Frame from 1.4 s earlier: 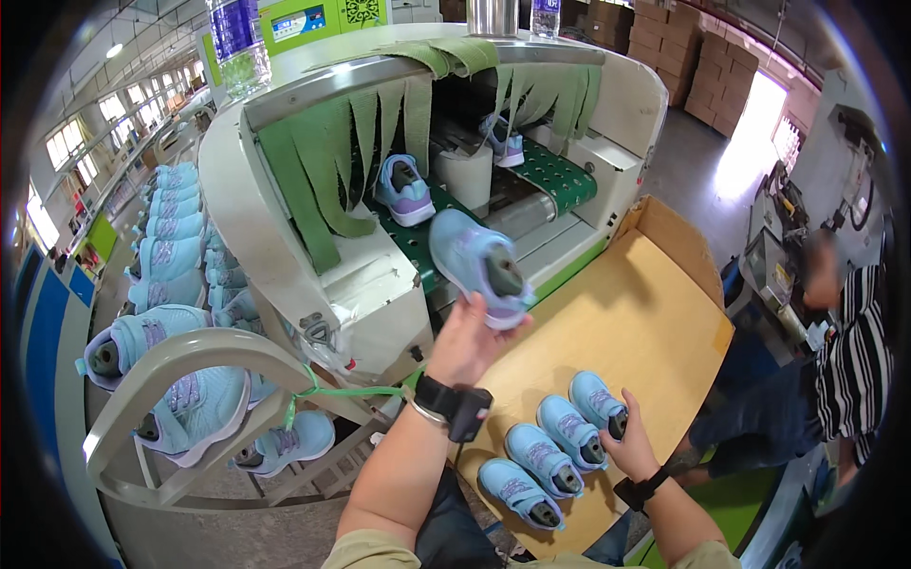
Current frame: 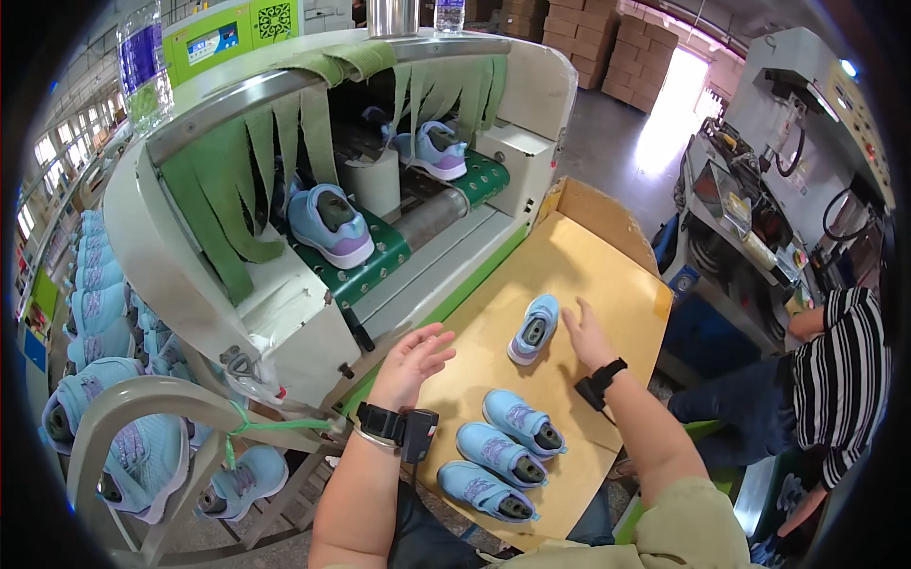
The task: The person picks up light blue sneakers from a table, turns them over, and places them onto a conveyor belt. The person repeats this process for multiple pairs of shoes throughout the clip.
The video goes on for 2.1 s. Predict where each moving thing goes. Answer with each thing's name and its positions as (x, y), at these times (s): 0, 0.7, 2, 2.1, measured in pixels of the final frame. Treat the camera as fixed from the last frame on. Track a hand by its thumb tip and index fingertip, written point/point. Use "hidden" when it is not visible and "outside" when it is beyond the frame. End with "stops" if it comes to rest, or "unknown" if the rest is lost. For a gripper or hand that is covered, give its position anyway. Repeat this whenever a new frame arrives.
light blue sneaker: (534, 329) (540, 387) stops
left hand: (432, 338)/(440, 329) (449, 354)/(456, 349) (444, 361)/(448, 355) (445, 359)/(449, 353)
right hand: (567, 311)/(575, 303) (552, 418)/(546, 384) (545, 407)/(548, 378) (546, 407)/(550, 377)

